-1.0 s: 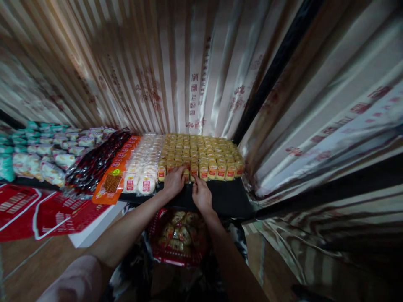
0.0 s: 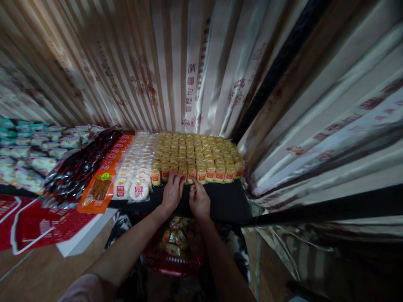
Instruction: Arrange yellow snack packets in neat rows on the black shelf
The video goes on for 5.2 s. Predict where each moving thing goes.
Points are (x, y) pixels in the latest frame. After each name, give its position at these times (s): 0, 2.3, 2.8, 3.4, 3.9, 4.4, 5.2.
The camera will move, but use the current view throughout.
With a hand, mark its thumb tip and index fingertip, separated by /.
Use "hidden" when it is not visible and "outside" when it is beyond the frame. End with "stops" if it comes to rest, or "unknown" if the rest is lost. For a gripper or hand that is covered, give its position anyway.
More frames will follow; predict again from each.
yellow snack packet with red label: hidden hidden hidden (159, 235) (162, 219) (160, 184) (163, 177)

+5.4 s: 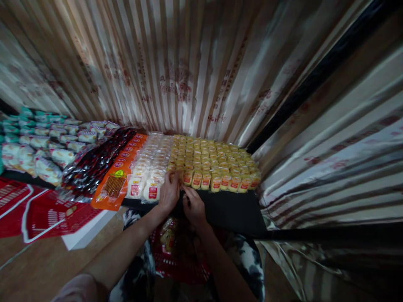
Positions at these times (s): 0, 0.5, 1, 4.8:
left hand: (178, 183)/(180, 173) (178, 190)/(181, 179) (179, 191)/(180, 180) (172, 230)/(172, 233)

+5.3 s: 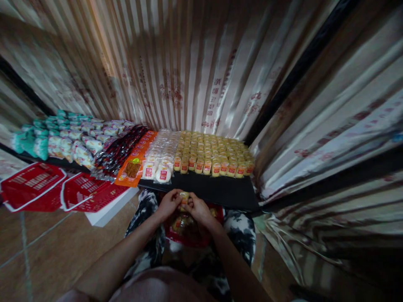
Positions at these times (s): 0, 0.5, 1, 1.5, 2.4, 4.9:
yellow snack packet with red label: (184, 200) (190, 182) (194, 171) stops
left hand: (182, 198)/(184, 194) (188, 184)/(188, 179) (192, 172)/(191, 165) (189, 175)/(189, 165) (190, 179)/(194, 168) (179, 212)/(179, 210)
right hand: (184, 206)/(184, 200) (191, 188)/(192, 183) (195, 175)/(196, 173) (195, 173)/(195, 175) (198, 175)/(195, 170) (185, 211)/(181, 206)

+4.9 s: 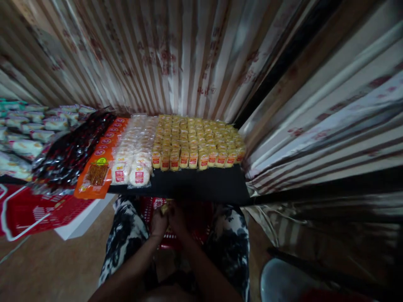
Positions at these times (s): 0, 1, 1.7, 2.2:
yellow snack packet with red label: (166, 208) (222, 174) (245, 161) (244, 162)
left hand: (165, 211)/(164, 209) (222, 178)/(223, 169) (248, 164)/(247, 157) (244, 163)/(245, 153)
right hand: (171, 210)/(166, 204) (227, 187)/(230, 177) (241, 179)/(245, 168) (237, 178)/(242, 166)

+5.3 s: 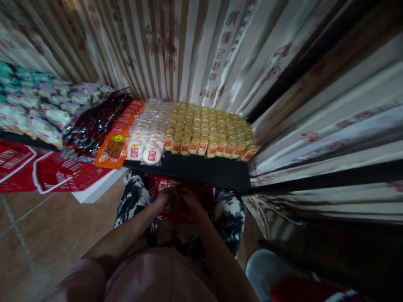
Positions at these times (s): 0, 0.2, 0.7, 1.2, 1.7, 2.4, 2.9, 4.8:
yellow snack packet with red label: hidden (175, 193) (182, 189) (207, 180) (222, 173) (243, 157) (242, 158) (239, 156)
left hand: (174, 193)/(175, 190) (173, 194)/(173, 189) (177, 194)/(184, 180) (208, 188)/(202, 180) (226, 174)/(229, 163) (242, 159)/(247, 150) (243, 156)/(246, 147) unknown
right hand: (180, 193)/(176, 191) (180, 194)/(176, 195) (185, 193)/(184, 186) (210, 183)/(219, 170) (234, 174)/(241, 162) (246, 169)/(245, 161) (241, 170)/(243, 158) unknown

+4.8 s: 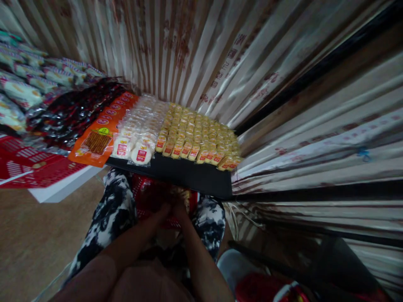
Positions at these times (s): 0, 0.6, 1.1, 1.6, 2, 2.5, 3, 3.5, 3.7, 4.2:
yellow snack packet with red label: hidden hidden hidden (173, 197) (200, 194) (219, 170) (223, 164) (222, 163) stops

